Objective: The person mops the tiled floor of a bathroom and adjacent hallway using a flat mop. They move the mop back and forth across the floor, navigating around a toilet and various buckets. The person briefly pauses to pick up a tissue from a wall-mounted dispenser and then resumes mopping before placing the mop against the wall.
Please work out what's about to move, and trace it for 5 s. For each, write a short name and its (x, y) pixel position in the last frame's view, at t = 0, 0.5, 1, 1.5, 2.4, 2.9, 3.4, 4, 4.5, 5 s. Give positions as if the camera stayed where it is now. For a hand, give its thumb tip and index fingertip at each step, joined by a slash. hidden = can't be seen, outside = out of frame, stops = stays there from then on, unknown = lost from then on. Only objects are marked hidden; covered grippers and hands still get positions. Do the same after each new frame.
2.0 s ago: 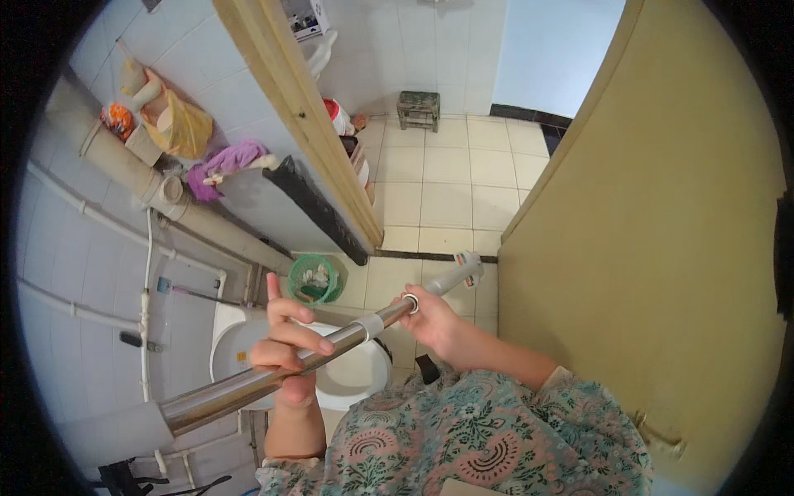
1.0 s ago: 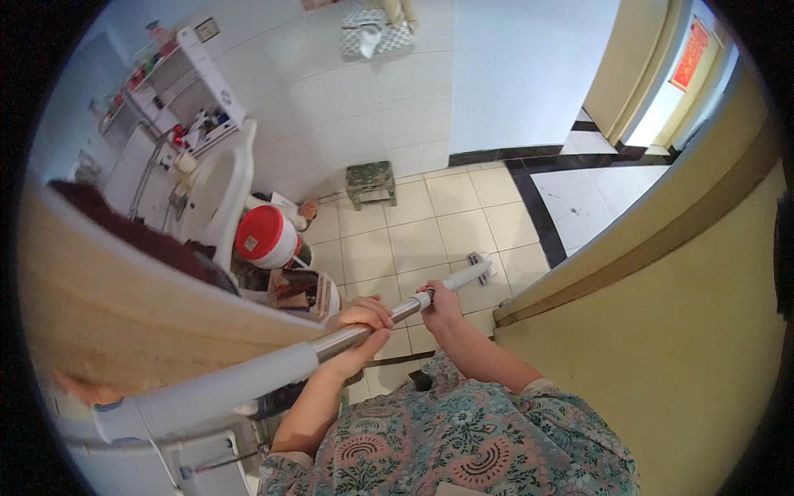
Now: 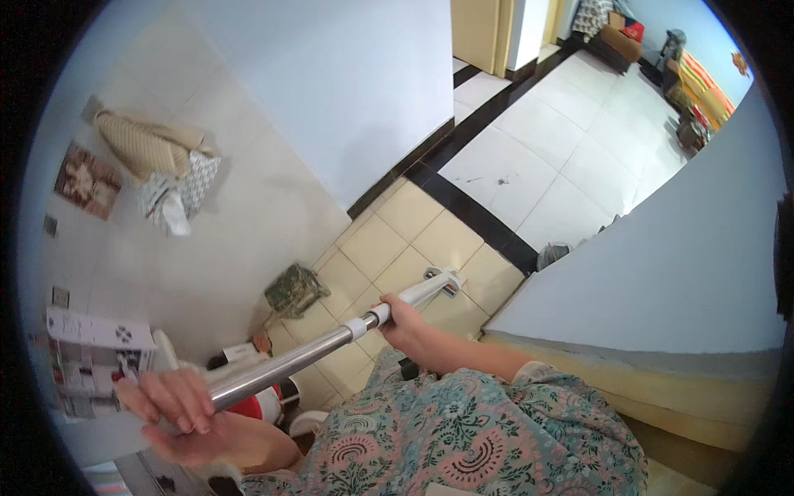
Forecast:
flat mop with steel pole: (356, 327) (401, 200) (444, 163) (502, 117) (549, 102) (617, 121) (588, 105) (505, 96) (478, 102) (464, 89)
left hand: (151, 431)/(153, 412) (236, 170)/(232, 177) (372, 68)/(358, 73) (443, 51)/(440, 44) (513, 57)/(524, 55) (606, 89)/(612, 87) (577, 67)/(580, 65) (484, 70)/(482, 68) (448, 73)/(444, 74) (436, 16)/(415, 22)
right hand: (382, 295)/(382, 300) (433, 211)/(433, 215) (448, 193)/(445, 203) (512, 153)/(511, 156) (547, 129)/(553, 137) (610, 141)/(614, 147) (582, 125)/(590, 138) (493, 114)/(509, 121) (471, 125)/(476, 130) (451, 124)/(451, 130)

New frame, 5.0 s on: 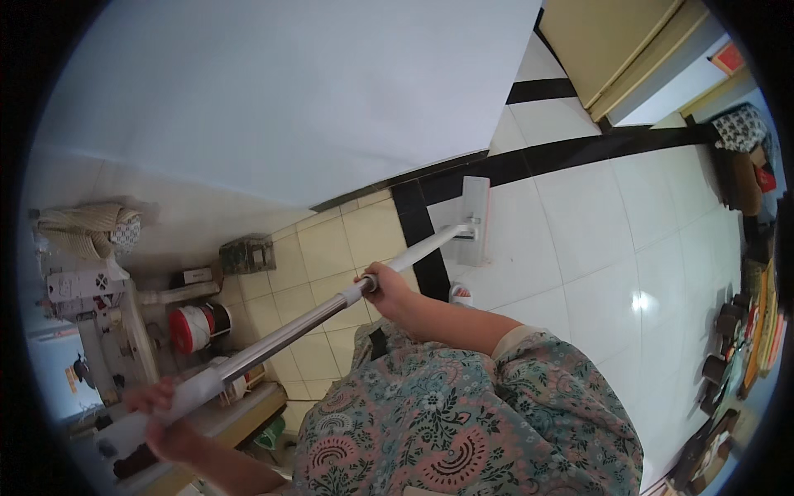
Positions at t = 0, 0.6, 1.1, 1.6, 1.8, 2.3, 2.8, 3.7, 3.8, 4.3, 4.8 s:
flat mop with steel pole: (352, 293) (392, 296) (383, 317) (400, 313) (441, 301) (505, 302) (342, 289) (274, 330) (294, 318) (312, 268) (200, 283)
left hand: (154, 418)/(144, 401) (261, 466)/(242, 457) outside/(219, 491) (210, 489)/(200, 476) (200, 439)/(193, 427) (410, 383)/(413, 373) (176, 342)/(177, 331) (108, 401)/(110, 386) (127, 390)/(127, 379) (186, 298)/(189, 292) (102, 309)/(105, 303)
right hand: (368, 267)/(368, 270) (395, 273)/(394, 276) (383, 290)/(382, 294) (403, 284)/(402, 289) (441, 274)/(439, 278) (510, 283)/(509, 285) (376, 270)/(392, 272) (309, 290)/(328, 292) (332, 281)/(354, 279) (352, 248)/(385, 246) (232, 268)/(260, 267)

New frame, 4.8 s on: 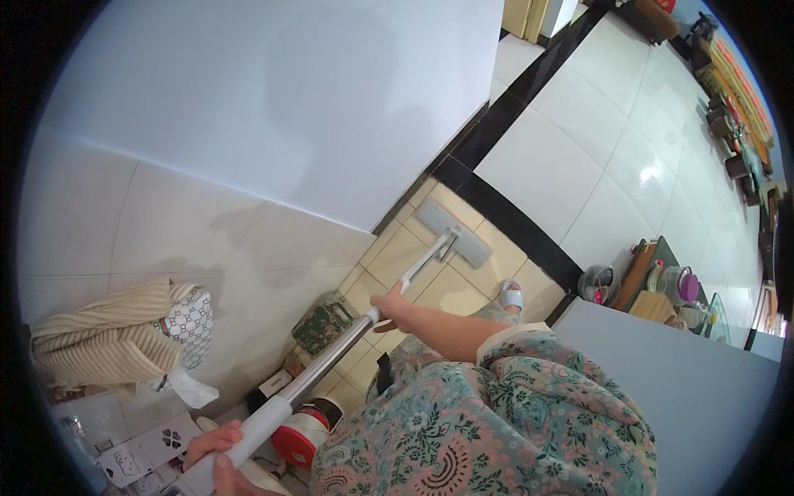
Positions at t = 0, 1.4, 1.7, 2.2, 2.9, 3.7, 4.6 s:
flat mop with steel pole: (370, 317) (569, 291) (522, 339) (480, 374) (355, 377) (372, 416) (377, 424)
left hand: (224, 458)/(223, 446) (582, 481)/(586, 452) outside outside/(314, 491) outside/(203, 489) outside outside
right hand: (372, 301)/(398, 284) (526, 268)/(524, 267) (495, 298)/(491, 298) (483, 327)/(481, 326) (367, 338)/(377, 337) (374, 375)/(380, 375) (395, 363)/(398, 359)

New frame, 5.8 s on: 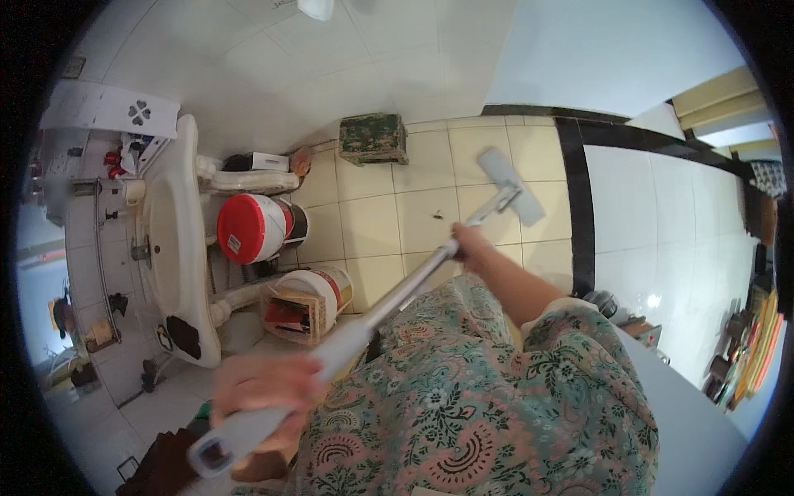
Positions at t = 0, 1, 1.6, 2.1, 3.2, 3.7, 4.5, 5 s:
flat mop with steel pole: (447, 250) (500, 298) (354, 339) (258, 336) (183, 255) (195, 263) (191, 290) (218, 324)
left hand: (312, 417)/(305, 404) (364, 399)/(373, 377) outside (133, 484)/(115, 460) (94, 152)/(94, 158) (94, 161)/(96, 168) (89, 205)/(91, 206) (119, 371)/(112, 366)
right hand: (449, 226)/(453, 230) (500, 274)/(499, 277) (354, 303)/(358, 307) (325, 278)/(320, 265) outside outside (261, 149)/(201, 130) (273, 315)/(271, 300)

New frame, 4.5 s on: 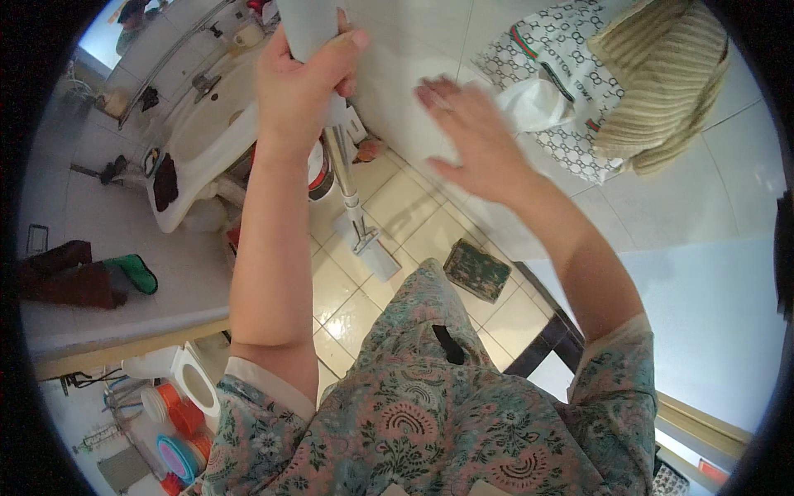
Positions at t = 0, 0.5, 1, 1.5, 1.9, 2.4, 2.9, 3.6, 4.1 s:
flat mop with steel pole: (347, 184) (273, 210) (233, 239) (272, 304) (274, 291) (290, 297) (379, 276) (307, 334) (333, 264)
left hand: (356, 40)/(344, 38) (206, 158)/(193, 144) (133, 271)/(117, 255) (180, 369)/(176, 371) (155, 354)/(154, 352) (166, 383)/(163, 378) (249, 379)/(241, 374) outside (286, 380)/(280, 379)
right hand: (434, 147)/(422, 94) (291, 241)/(295, 229) (289, 247)/(286, 229) (314, 287)/(314, 277) (302, 279)/(308, 273) (310, 281)/(308, 275) (390, 274)/(388, 264) (311, 346)/(311, 346) (351, 258)/(349, 247)

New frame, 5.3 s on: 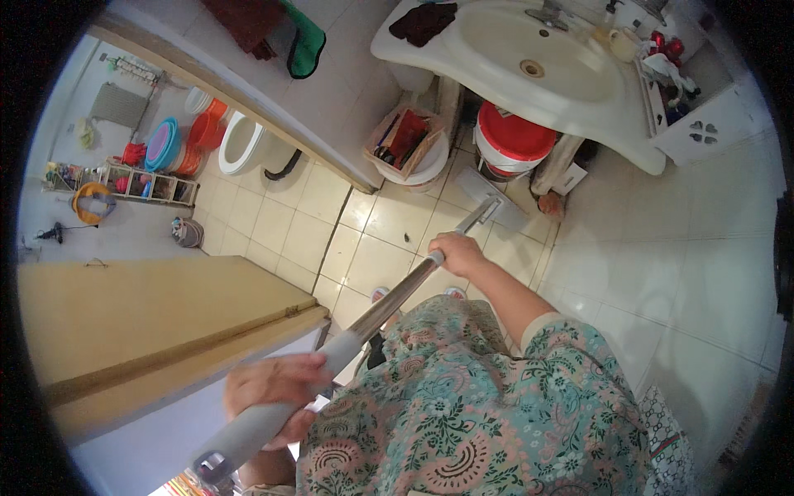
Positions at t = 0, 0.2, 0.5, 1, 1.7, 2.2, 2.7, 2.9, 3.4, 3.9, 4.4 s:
flat mop with steel pole: (432, 262) (429, 263) (395, 297) (383, 283) (238, 309) (230, 350) (233, 343) (216, 321) (200, 343) (275, 315) (234, 306)
left hand: (318, 409)/(310, 403) (315, 404)/(310, 395) (282, 476)/(274, 465) (272, 411)/(268, 411) (160, 418)/(153, 418) (129, 481)/(134, 480) (150, 473)/(145, 467) (164, 449)/(163, 444) (125, 478)/(128, 476) (154, 442)/(149, 436) (119, 400)/(125, 409)
right hand: (436, 258)/(430, 256) (436, 261)/(430, 260) (403, 293)/(398, 291) (407, 272)/(401, 270) (275, 309)/(264, 305) (264, 347)/(265, 342) (272, 343)/(268, 340) (249, 314)/(249, 313) (237, 341)/(228, 340) (323, 317)/(315, 315) (284, 311)/(274, 308)

